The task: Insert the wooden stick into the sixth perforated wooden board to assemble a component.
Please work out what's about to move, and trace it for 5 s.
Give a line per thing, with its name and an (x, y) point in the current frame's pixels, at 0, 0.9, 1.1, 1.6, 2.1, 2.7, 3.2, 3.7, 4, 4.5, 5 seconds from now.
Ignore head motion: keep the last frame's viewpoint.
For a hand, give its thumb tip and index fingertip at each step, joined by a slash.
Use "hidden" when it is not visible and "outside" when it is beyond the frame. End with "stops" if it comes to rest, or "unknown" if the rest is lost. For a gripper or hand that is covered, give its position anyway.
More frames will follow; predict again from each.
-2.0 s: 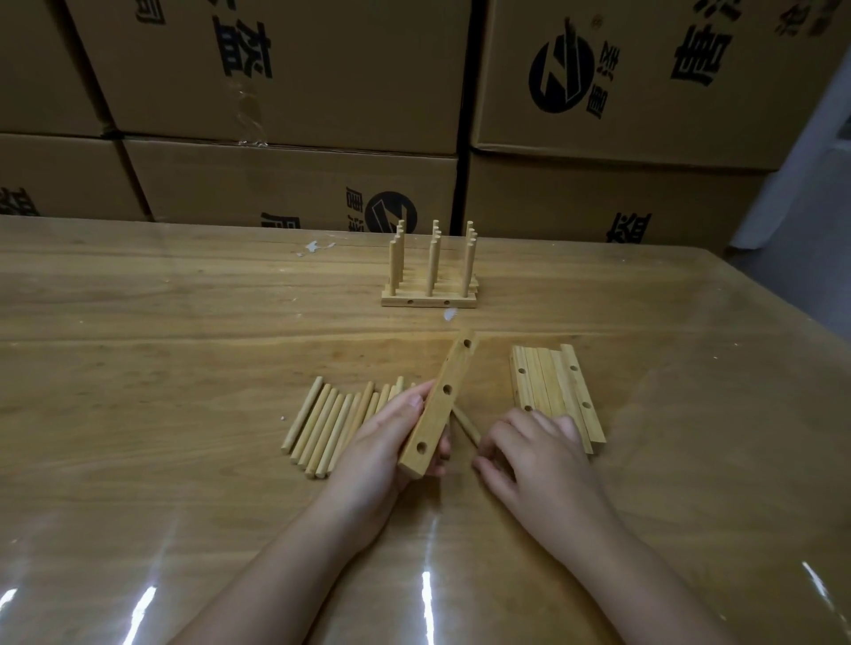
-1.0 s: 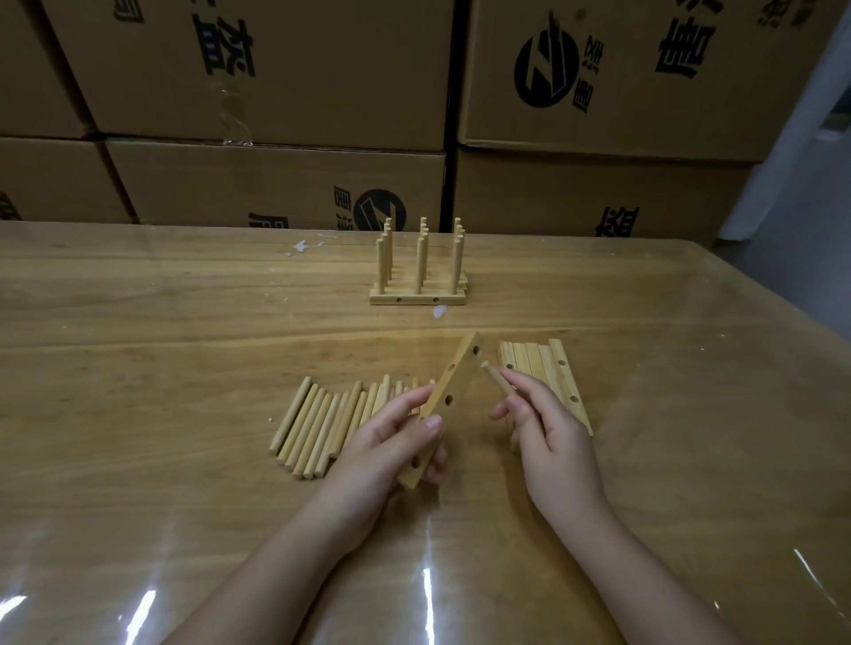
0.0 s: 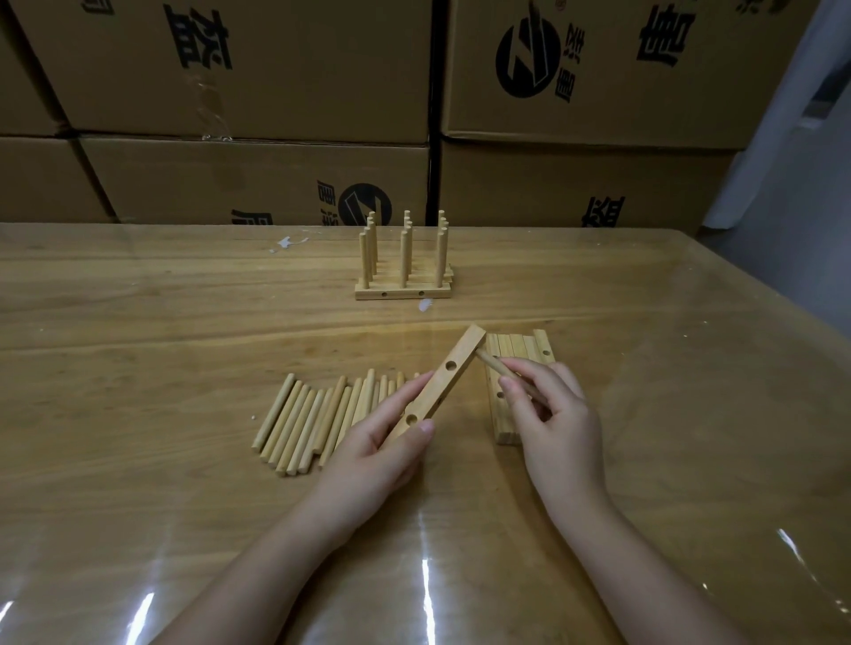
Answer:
wooden bar with holes: (436, 386) (440, 396) (441, 396) (418, 378) (412, 377) (414, 380) (412, 380) (412, 380) (412, 380) (381, 384) (379, 383)
round wooden stick: (512, 376) (514, 387) (513, 387) (494, 357) (487, 351) (488, 355) (488, 355) (488, 356) (488, 356) (402, 296) (400, 296)
round wooden stick: (416, 420) (416, 420) (416, 420) (416, 420) (416, 420) (416, 420) (416, 420) (416, 420) (416, 420) (416, 420) (432, 407)
round wooden stick: hidden hidden hidden hidden hidden hidden hidden hidden hidden (406, 417) (424, 422)
left hand: (436, 431)/(443, 375) (446, 434)/(446, 371) (445, 437)/(448, 372) (422, 417)/(427, 368) (416, 407)/(421, 364) (417, 409)/(423, 367) (418, 413)/(424, 366) (417, 413)/(425, 368) (416, 413)/(421, 367) (376, 385)/(395, 409) (374, 380)/(385, 404)
right hand: (505, 380)/(497, 358) (503, 381)/(497, 367) (504, 380)/(494, 369) (537, 360)/(544, 330) (525, 367)/(524, 361) (527, 367)/(522, 368) (527, 369)/(525, 368) (526, 368)/(523, 367) (527, 368)/(524, 368) (435, 433)/(428, 406) (432, 455)/(422, 428)

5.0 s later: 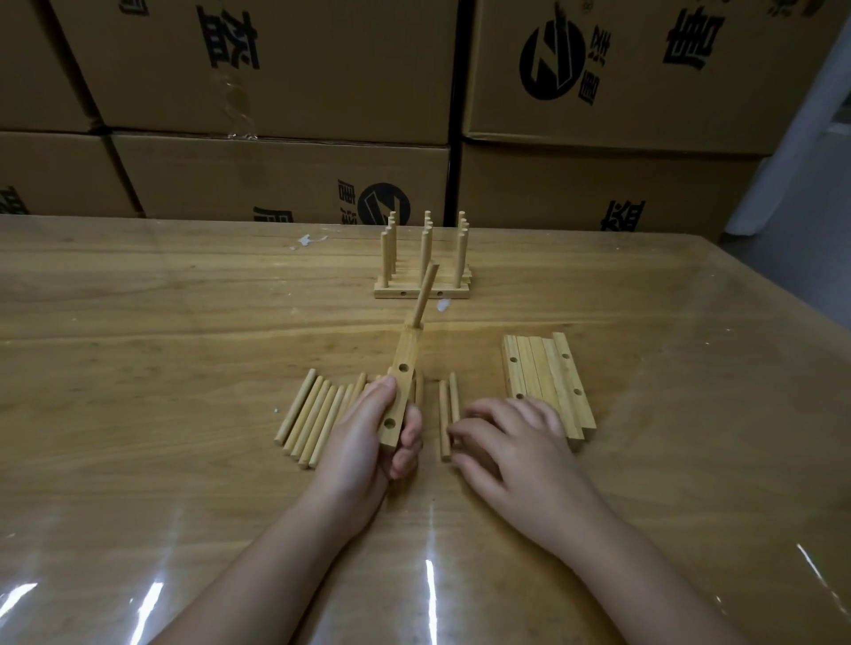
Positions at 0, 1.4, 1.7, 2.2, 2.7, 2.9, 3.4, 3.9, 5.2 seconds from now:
wooden bar with holes: (402, 380) (403, 380) (403, 381) (405, 382) (409, 382) (412, 382) (419, 378) (424, 374) (434, 378)
round wooden stick: (424, 295) (428, 295) (431, 296) (435, 296) (446, 296) (451, 299) (473, 306) (482, 312) (499, 330)
round wooden stick: (455, 406) (460, 412) (464, 419) (465, 382) (460, 384) (462, 383) (470, 381) (475, 384) (485, 392)
left hand: (397, 378)/(407, 401) (398, 379)/(406, 402) (398, 379)/(410, 399) (398, 377)/(409, 400) (406, 382)/(426, 379) (417, 382)/(433, 373) (427, 392)/(438, 365) (433, 398)/(443, 363) (442, 404)/(457, 369)
right hand: (452, 453)/(441, 427) (466, 443)/(463, 424) (468, 446)/(490, 444) (494, 401)/(502, 390) (488, 399)/(486, 381) (495, 393)/(486, 370) (515, 386)/(496, 367) (519, 384)/(501, 371) (511, 387)/(501, 382)

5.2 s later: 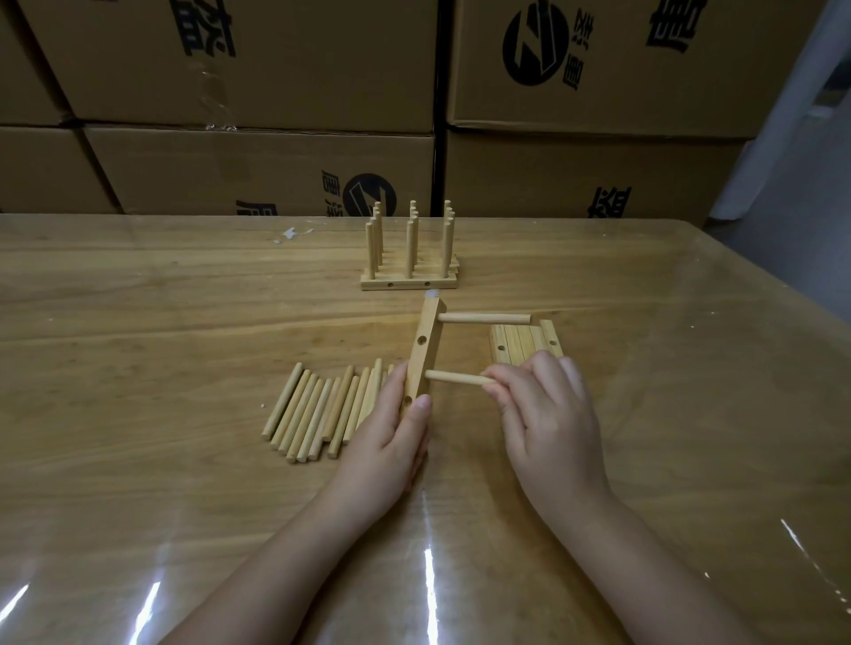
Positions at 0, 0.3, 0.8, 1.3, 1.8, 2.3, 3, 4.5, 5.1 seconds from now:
wooden bar with holes: (420, 368) (409, 373) (376, 369) (373, 369) (371, 368) (376, 368) (356, 373) (385, 385) (396, 386)
round wooden stick: (484, 318) (453, 297) (370, 274) (366, 276) (363, 270) (330, 286) (292, 309) (349, 304) (383, 306)
round wooden stick: (469, 380) (449, 356) (360, 318) (353, 317) (362, 315) (367, 314) (363, 316) (419, 335) (441, 345)
round wooden stick: (416, 411) (416, 411) (416, 411) (432, 407) (447, 407) (448, 418) (475, 381) (499, 371) (492, 380)
round wooden stick: hidden hidden (407, 400) (420, 400) (432, 397) hidden hidden hidden hidden
left hand: (429, 394)/(443, 358) (415, 381)/(432, 383) (367, 363)/(402, 392) (360, 362)/(401, 371) (361, 363)/(396, 373) (384, 369)/(413, 372) (389, 368)/(404, 358) (418, 397)/(419, 373) (429, 408)/(427, 382)
right hand: (497, 375)/(488, 370) (493, 381)/(522, 318) (423, 452)/(407, 413) (433, 446)/(421, 439) (433, 449)/(421, 411) (435, 442)/(446, 432) (480, 386)/(469, 372) (514, 351)/(494, 359) (495, 367)/(483, 374)

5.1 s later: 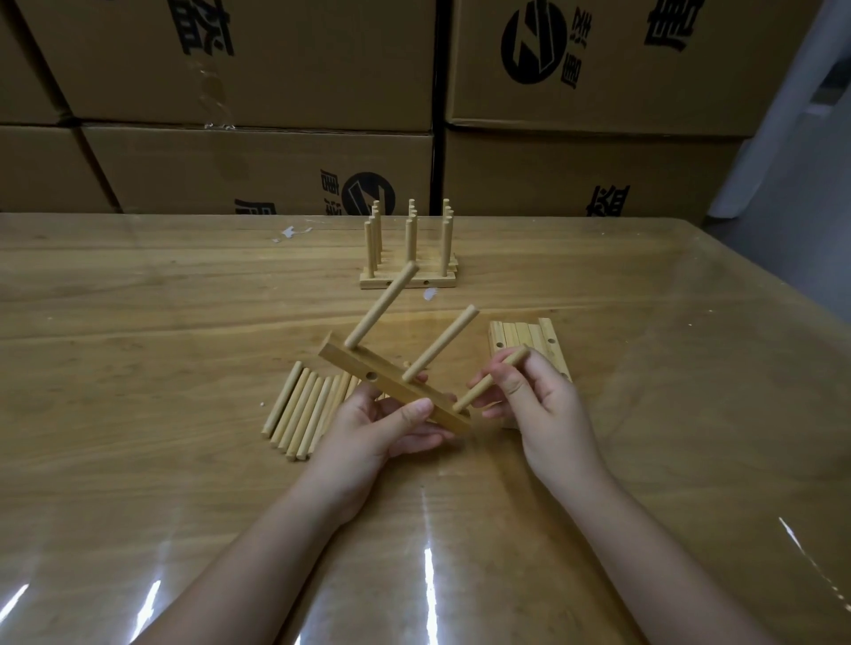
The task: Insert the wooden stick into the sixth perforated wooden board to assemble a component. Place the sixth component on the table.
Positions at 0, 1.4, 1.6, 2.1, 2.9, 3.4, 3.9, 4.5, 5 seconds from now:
wooden bar with holes: (395, 384) (392, 387) (390, 386) (392, 385) (392, 387) (383, 378) (422, 365) (433, 368) (427, 321)
round wooden stick: (382, 305) (365, 305) (362, 304) (353, 303) (353, 304) (333, 302) (359, 307) (368, 300) (374, 261)
round wooden stick: (440, 343) (429, 340) (426, 337) (410, 328) (410, 331) (396, 320) (423, 307) (435, 307) (432, 271)
round wooden stick: (491, 378) (487, 373) (486, 370) (473, 355) (469, 360) (460, 337) (489, 310) (503, 314) (495, 280)
left hand: (428, 406)/(426, 380) (428, 400)/(426, 374) (427, 399)/(428, 374) (424, 388)/(440, 379) (422, 390)/(440, 389) (404, 375)/(423, 374) (370, 364)/(384, 361) (372, 364)/(384, 358) (381, 368)/(382, 352)
right hand: (493, 365)/(481, 372) (467, 388)/(470, 390) (462, 390)/(463, 386) (470, 386)/(445, 375) (462, 390)/(441, 392) (455, 398)/(455, 383) (500, 364)/(495, 355) (510, 376)/(504, 357) (494, 333)/(492, 316)

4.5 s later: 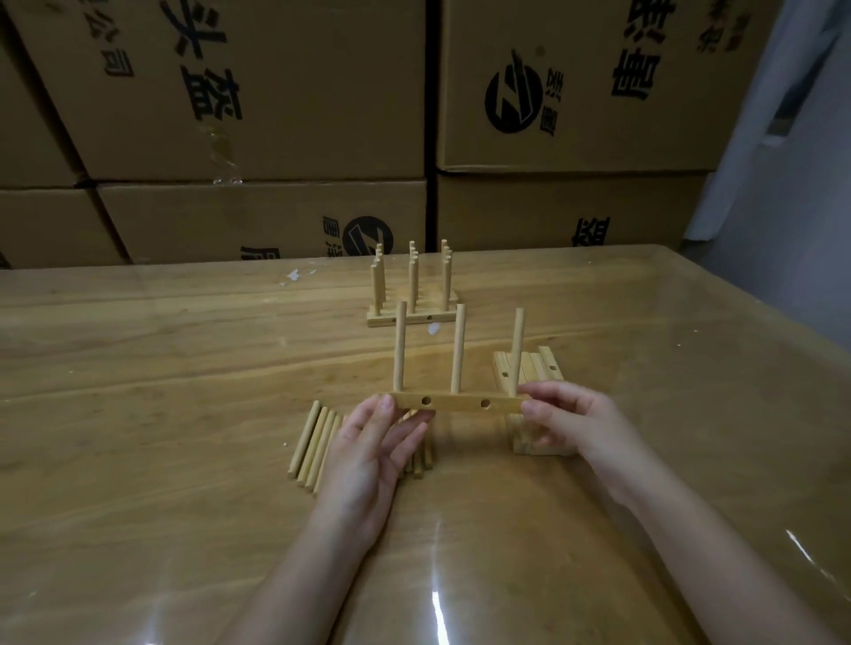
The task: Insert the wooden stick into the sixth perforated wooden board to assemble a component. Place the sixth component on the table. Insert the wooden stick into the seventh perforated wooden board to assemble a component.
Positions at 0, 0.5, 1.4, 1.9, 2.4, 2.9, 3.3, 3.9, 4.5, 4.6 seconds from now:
wooden bar with holes: (456, 402) (445, 359) (412, 329) stops
round wooden stick: (399, 346) (398, 309) (375, 301) stops
round wooden stick: (457, 348) (451, 314) (413, 299) stops
round wooden stick: (516, 351) (505, 319) (452, 296) stops
wooden bar with holes: (551, 364) (551, 364) (551, 364) (551, 364) (551, 364) (552, 393) (518, 383) (410, 393) (405, 393) (404, 403)
left hand: (392, 400)/(403, 393) (401, 403)/(398, 387) (414, 416)/(420, 412) (414, 418)/(421, 414) (416, 417)/(419, 414) (420, 417)/(422, 415) (420, 419)/(421, 415) (403, 397)/(424, 388) (426, 413)/(433, 379) (428, 419)/(435, 383)
right hand: (519, 404)/(513, 386) (500, 364)/(497, 348) (454, 322)/(454, 312) (467, 314)/(461, 314) (563, 375)/(555, 362) (544, 399)/(558, 365) (543, 389)/(533, 358) (445, 439)/(438, 394) (449, 437)/(454, 413) (462, 427)/(464, 400)

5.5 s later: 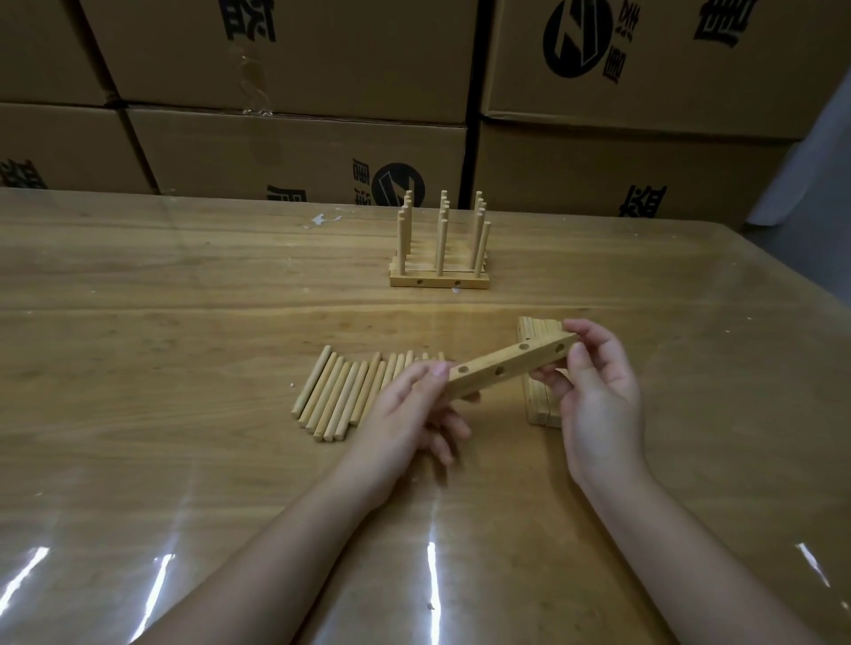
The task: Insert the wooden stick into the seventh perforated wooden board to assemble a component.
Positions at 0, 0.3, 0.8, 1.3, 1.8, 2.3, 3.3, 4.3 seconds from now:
wooden bar with holes: (505, 364) (505, 369) (394, 327) (413, 331) (431, 337) (455, 344) (466, 345) (461, 347)
round wooden stick: (444, 372) (444, 372) (444, 372) (472, 386) (497, 348) (531, 329) stops
left hand: (449, 366)/(469, 377) (479, 404)/(501, 400) (385, 341)/(404, 361) (399, 346)/(418, 360) (404, 350)/(436, 373) (420, 358)/(442, 393) (435, 366)/(471, 355) (438, 372)/(458, 343)
right hand: (572, 345)/(561, 327) (536, 354)/(549, 313) (462, 406)/(468, 345) (454, 416)/(467, 402) (530, 359)/(512, 348) (571, 344)/(547, 330) (552, 347)/(536, 342) (555, 350)/(542, 332)

